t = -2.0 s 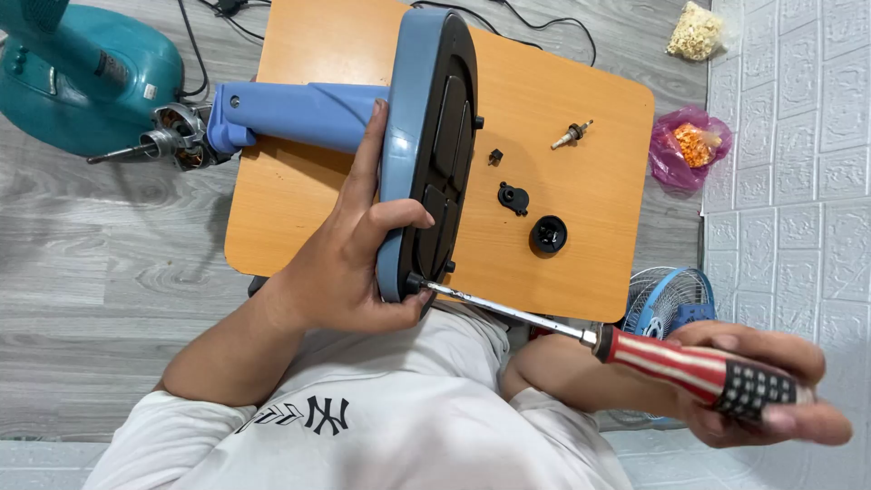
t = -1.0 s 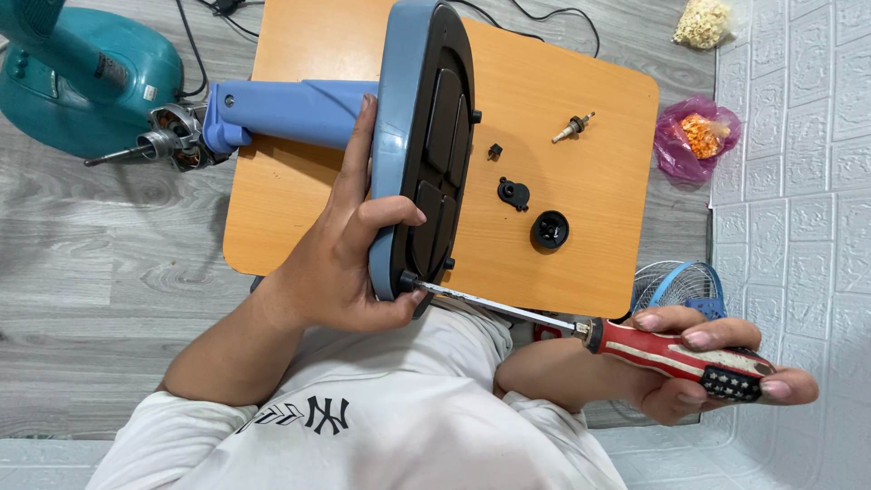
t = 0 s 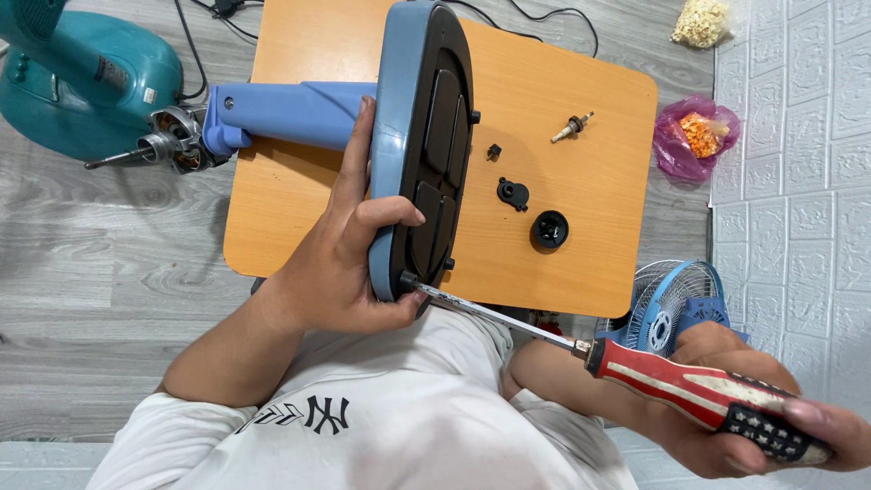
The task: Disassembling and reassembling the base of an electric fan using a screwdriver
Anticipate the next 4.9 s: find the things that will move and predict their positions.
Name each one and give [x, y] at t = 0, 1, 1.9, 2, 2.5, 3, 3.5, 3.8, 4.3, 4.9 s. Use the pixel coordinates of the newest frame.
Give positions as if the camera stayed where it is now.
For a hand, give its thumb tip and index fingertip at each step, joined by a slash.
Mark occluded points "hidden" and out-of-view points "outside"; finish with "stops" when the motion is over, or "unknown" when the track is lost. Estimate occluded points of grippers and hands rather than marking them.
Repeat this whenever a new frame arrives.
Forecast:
screwdriver with American flag handle: [619, 363] [622, 336] [620, 318] [616, 297] [613, 326] [618, 312] [610, 290] [618, 335] [619, 311] [616, 313]
right hand: [748, 484]/[786, 403] outside/[779, 349] [803, 478]/[866, 292] [774, 353]/[806, 250] [688, 355]/[735, 392] [727, 371]/[766, 342] [781, 303]/[775, 233] [708, 407]/[796, 455] [708, 378]/[781, 332] [761, 399]/[776, 315]

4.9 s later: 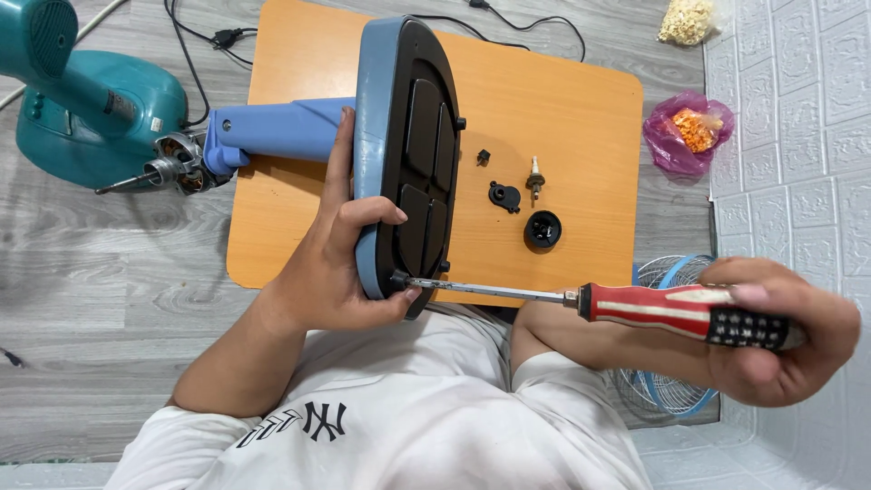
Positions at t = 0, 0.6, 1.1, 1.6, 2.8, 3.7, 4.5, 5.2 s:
screwdriver with American flag handle: [606, 304] [606, 309] [610, 294] [611, 275] [616, 282] [616, 301] [615, 296] [626, 299]
left hand: [416, 286]/[402, 220] [418, 286]/[404, 220] [418, 285]/[404, 218] [421, 286]/[407, 221] [422, 286]/[408, 221] [423, 286]/[407, 221] [419, 284]/[404, 219] [423, 286]/[420, 243]
right hand: [752, 380]/[763, 296] [783, 414]/[745, 298] [743, 366]/[792, 269] [745, 330]/[779, 236] [737, 336]/[799, 247] [685, 348]/[762, 355] [690, 341]/[787, 313] [713, 354]/[799, 365]

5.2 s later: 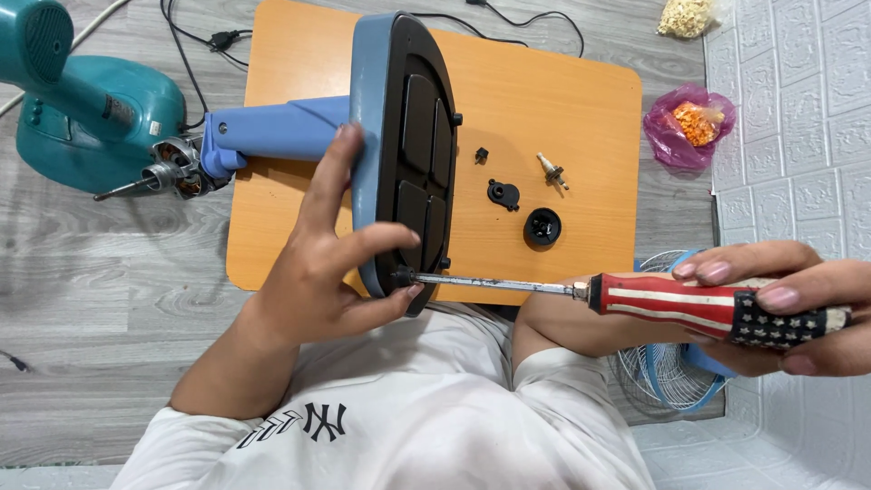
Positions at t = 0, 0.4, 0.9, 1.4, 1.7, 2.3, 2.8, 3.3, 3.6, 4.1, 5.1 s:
screwdriver with American flag handle: [623, 295] [630, 300] [688, 315] [774, 271] [749, 270] [535, 291] [535, 281] [590, 153] [585, 158] [585, 166] [648, 153]
black rubber foot with screw: [403, 276] [402, 284] [407, 274] [445, 309] [448, 319] [437, 329] [456, 319] hidden hidden hidden [526, 145]
left hand: [419, 286]/[415, 242] [414, 295]/[402, 273] [417, 277]/[395, 270] [459, 314]/[444, 296] [463, 340]/[456, 304] [449, 347]/[450, 316] [444, 340]/[457, 295] [424, 280]/[447, 300] [426, 279]/[448, 306] [432, 284]/[445, 309] [356, 156]/[336, 104]
right hand: [712, 349]/[797, 358] [718, 346]/[810, 344] [805, 347]/[843, 307] outside [748, 290]/[832, 278] [472, 338]/[458, 319] [474, 327]/[464, 324] [542, 134]/[546, 94] [526, 143]/[536, 113] [517, 148]/[528, 128] [711, 68]/[731, 61]

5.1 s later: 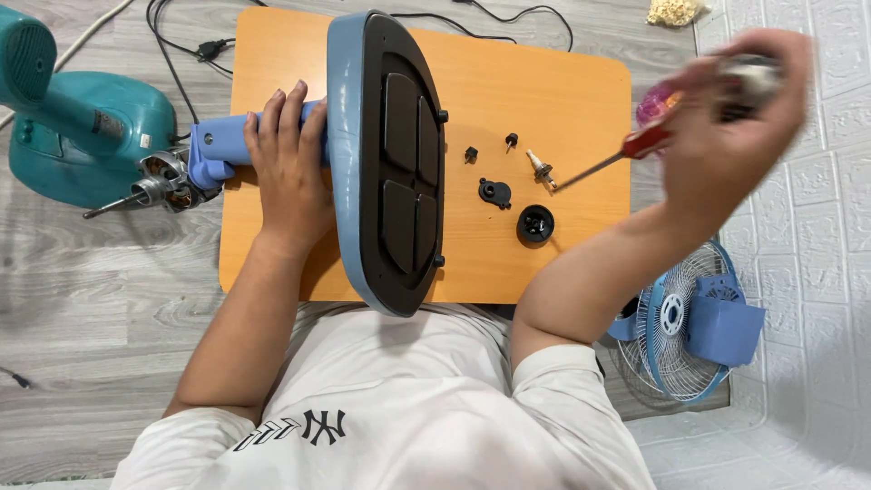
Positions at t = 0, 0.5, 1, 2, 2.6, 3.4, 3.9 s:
screwdriver with American flag handle: [644, 142] [590, 109] [569, 112] [556, 111] [555, 110] [551, 114] [551, 119]
blue electric fan base with stand and motor: [363, 155] [351, 159] [344, 168] stops
left hand: [349, 154]/[326, 102] [327, 132]/[316, 101] [334, 122]/[314, 94] [331, 122]/[312, 99] [333, 120]/[309, 87] [330, 120]/[309, 93] [332, 121]/[315, 96]
right hand: [706, 51]/[727, 43] [695, 89]/[681, 87] [665, 96]/[651, 91] [659, 114]/[653, 96] [645, 103]/[636, 94] [620, 121]/[637, 104] [620, 136]/[642, 123]

